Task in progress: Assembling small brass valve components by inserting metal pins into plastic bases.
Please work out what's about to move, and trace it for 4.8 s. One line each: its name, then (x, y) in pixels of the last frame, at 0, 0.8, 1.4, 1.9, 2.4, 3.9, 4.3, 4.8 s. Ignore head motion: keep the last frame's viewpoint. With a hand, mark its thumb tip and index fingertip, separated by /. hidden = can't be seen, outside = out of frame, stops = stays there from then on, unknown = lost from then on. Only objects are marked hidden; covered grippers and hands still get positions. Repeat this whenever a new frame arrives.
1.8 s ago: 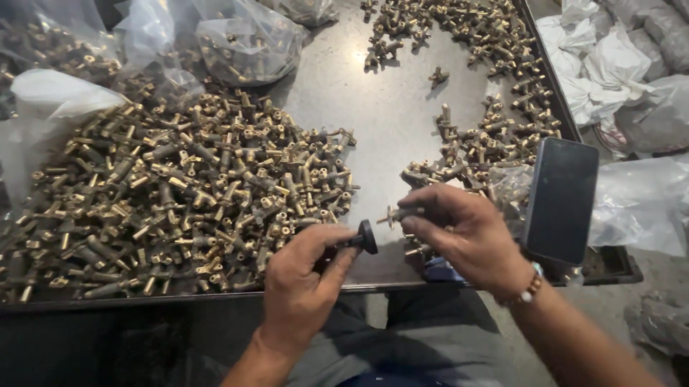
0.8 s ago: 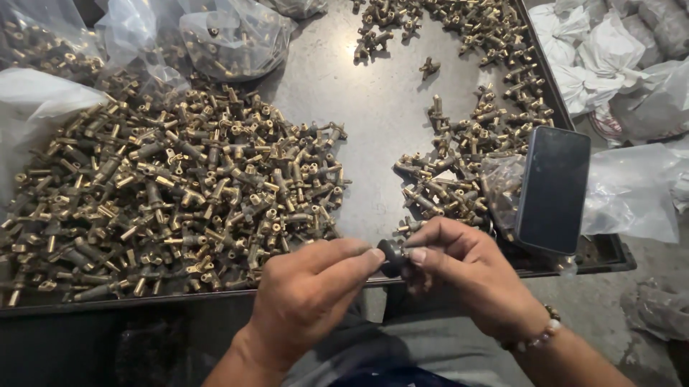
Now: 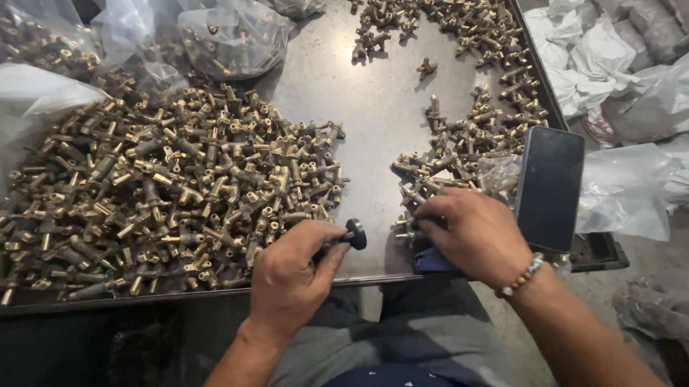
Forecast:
black plastic knob: (354, 234) (380, 224) (397, 233) (393, 238) (366, 225) (387, 242) (404, 249) (366, 225)
brass valve: (416, 224) (413, 221) (411, 238) (409, 245) (377, 162) hidden hidden hidden
left hand: (344, 247)/(339, 232) (368, 235)/(368, 218) (382, 243)/(384, 226) (379, 247)/(379, 228) (350, 240)/(352, 223) (372, 245)/(375, 237) (387, 259)/(391, 242) (356, 239)/(350, 226)
right hand: (420, 227)/(420, 219) (427, 223)/(418, 212) (420, 230)/(403, 233) (420, 236)/(414, 250) (416, 188)/(404, 147) (416, 252)/(413, 239) (426, 238)/(418, 247) (382, 199)/(385, 155)

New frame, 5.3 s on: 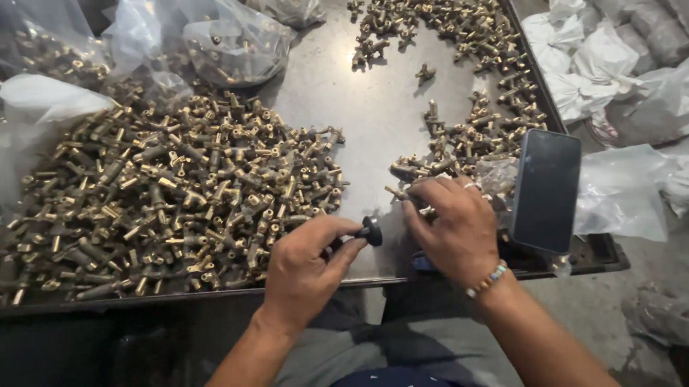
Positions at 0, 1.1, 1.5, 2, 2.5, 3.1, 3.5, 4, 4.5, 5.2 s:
black plastic knob: (370, 231) (376, 222) (388, 217) (376, 208) (374, 183) (379, 173) (375, 182) (384, 163) (391, 183) (392, 176)
brass valve: (407, 197) (399, 223) (405, 221) hidden hidden hidden hidden hidden hidden hidden
brass valve: (404, 172) (404, 172) (404, 172) (396, 157) (389, 144) (403, 176) (396, 180) (426, 142) hidden hidden
brass valve: hidden hidden hidden hidden hidden (410, 153) (410, 153) (410, 153) (404, 153) (410, 179)
left hand: (361, 244)/(356, 230) (361, 223)/(365, 215) (371, 229)/(376, 212) (367, 219)/(363, 207) (362, 194)/(356, 180) (370, 183)/(367, 168) (363, 186)/(365, 176) (373, 172)/(369, 160) (381, 193)/(377, 180) (384, 184)/(383, 168)
right hand: (406, 207)/(414, 198) (405, 231)/(401, 216) (410, 216)/(404, 225) (390, 159)/(387, 142) (390, 146)/(402, 137) (417, 174)/(407, 164) (415, 187)/(402, 178) (438, 134)/(427, 135) (404, 159)/(414, 146) (412, 175)/(408, 168)

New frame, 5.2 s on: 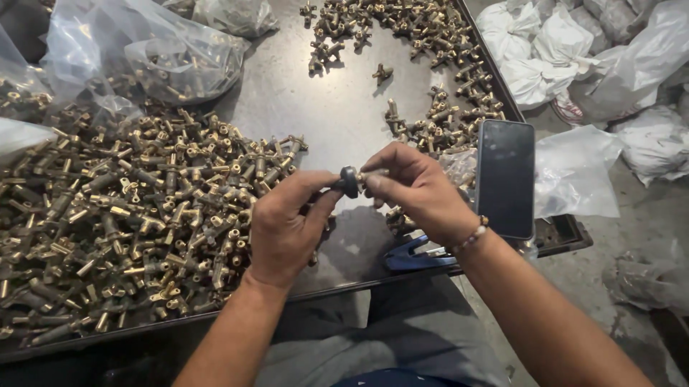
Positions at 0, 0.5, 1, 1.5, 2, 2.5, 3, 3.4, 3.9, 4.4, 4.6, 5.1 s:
black plastic knob: (348, 182) (346, 187) (329, 173) (354, 191) (340, 178) (351, 191) (333, 167) (342, 181) (337, 177) (340, 176) (331, 180) (335, 170)
brass valve: (371, 182) (369, 185) (358, 124) hidden hidden hidden hidden hidden hidden hidden hidden hidden
brass valve: (392, 113) (392, 113) (394, 110) (395, 108) (370, 175) (372, 187) (386, 129) hidden hidden hidden hidden hidden
brass valve: hidden hidden hidden hidden hidden hidden (386, 184) (383, 182) (362, 175) (362, 172) (356, 178) (354, 165)
left hand: (341, 190)/(338, 175) (334, 195)/(335, 184) (322, 183)/(312, 174) (345, 203)/(343, 193) (334, 187)/(325, 177) (340, 199)/(340, 186) (326, 176)/(319, 168) (336, 192)/(329, 180) (328, 185)/(324, 171) (330, 184)/(326, 168) (319, 188)/(321, 175) (321, 183)/(320, 165)
right hand: (371, 178)/(368, 171) (369, 193)/(368, 182) (374, 126)/(367, 112) (385, 114)/(396, 104) (381, 169)/(372, 171) (376, 198)/(369, 184) (386, 138)/(381, 145) (380, 186)/(389, 170) (361, 179)/(364, 169) (357, 178)/(350, 166) (356, 182)/(347, 169) (351, 160)/(343, 162)

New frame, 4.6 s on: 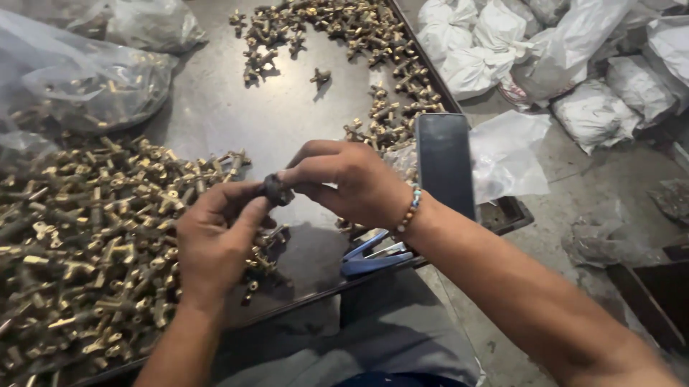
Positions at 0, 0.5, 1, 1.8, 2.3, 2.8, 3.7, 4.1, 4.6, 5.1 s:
black plastic knob: (273, 190) (269, 181) (207, 175) (265, 192) (266, 193) (262, 192) (267, 197) (269, 194) (266, 193) (276, 196)
brass valve: (290, 187) (290, 174) (245, 119) hidden hidden hidden hidden hidden hidden hidden
brass valve: hidden hidden hidden (305, 141) (293, 182) (280, 189) hidden hidden hidden hidden
brass valve: hidden hidden hidden hidden hidden hidden hidden (322, 154) (294, 181) (294, 185)
left hand: (262, 200)/(263, 186) (256, 196)/(251, 178) (200, 189)/(185, 188) (257, 205)/(246, 194) (258, 204)/(249, 192) (249, 202)/(247, 188) (261, 210)/(248, 199) (263, 208)/(252, 200) (262, 204)/(249, 194) (269, 210)/(265, 195)
right hand: (296, 190)/(283, 178) (289, 168)/(284, 170) (249, 113)/(242, 98) (308, 147)/(312, 132) (304, 174)/(293, 179) (281, 188)/(273, 183) (304, 135)/(319, 117) (309, 152)/(318, 144) (293, 160)/(304, 179) (293, 177)/(298, 190)

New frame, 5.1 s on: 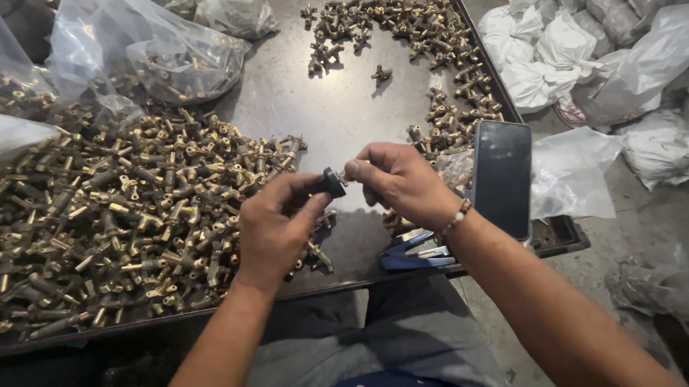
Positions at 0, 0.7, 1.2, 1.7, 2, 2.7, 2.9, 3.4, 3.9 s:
black plastic knob: (332, 184) (330, 187) (336, 188) (333, 188) (336, 187) (343, 195) (346, 193) (344, 182) (342, 196)
brass valve: hidden hidden (370, 214) (357, 195) (355, 184) (360, 190) (365, 192) (369, 180) (363, 197)
left hand: (323, 196)/(321, 181) (321, 200)/(314, 188) (328, 199)/(321, 188) (325, 199)/(318, 187) (326, 201)/(320, 185) (331, 206)/(328, 191) (335, 201)/(336, 191) (332, 196)/(325, 183) (330, 208)/(326, 190)
right hand: (350, 168)/(351, 182) (399, 157)/(386, 142) (367, 161)/(367, 154) (357, 213)/(358, 203) (357, 172)/(356, 170) (365, 184)/(367, 188) (373, 193)/(367, 191) (373, 178)/(364, 182) (366, 192)/(359, 194)

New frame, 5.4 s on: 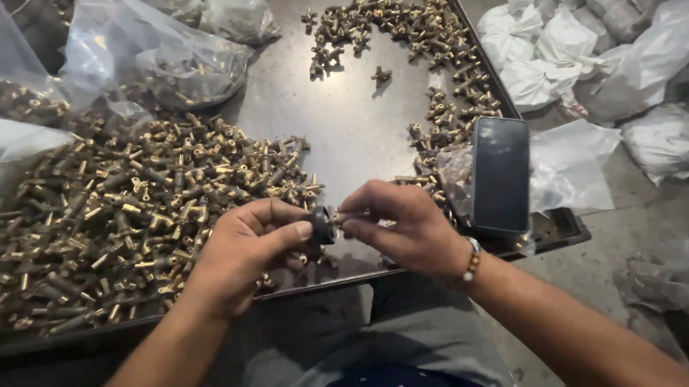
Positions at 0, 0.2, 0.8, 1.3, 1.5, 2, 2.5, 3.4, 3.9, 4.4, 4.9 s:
black plastic knob: (320, 226) (325, 221) (279, 222) (321, 236) (336, 224) (345, 221) (343, 226) (264, 204) (310, 227) (326, 230) (339, 217)
brass valve: hidden hidden hidden (391, 165) (373, 190) (367, 215) (367, 228) (372, 146) hidden hidden hidden
left hand: (304, 228)/(310, 222) (312, 234)/(311, 222) (270, 239)/(261, 224) (311, 249)/(307, 232) (325, 239)/(319, 222) (333, 235)/(332, 216) (324, 237)/(328, 222) (251, 222)/(244, 206) (298, 239)/(292, 223) (316, 241)/(311, 227) (329, 227)/(324, 213)
right hand: (347, 223)/(344, 215) (350, 219)/(345, 213) (367, 164)/(357, 132) (384, 177)/(397, 162) (372, 177)/(363, 174) (371, 201)/(367, 213) (368, 218)/(366, 233) (381, 139)/(367, 145) (390, 204)/(378, 198) (379, 203)/(379, 193) (376, 201)/(372, 195)

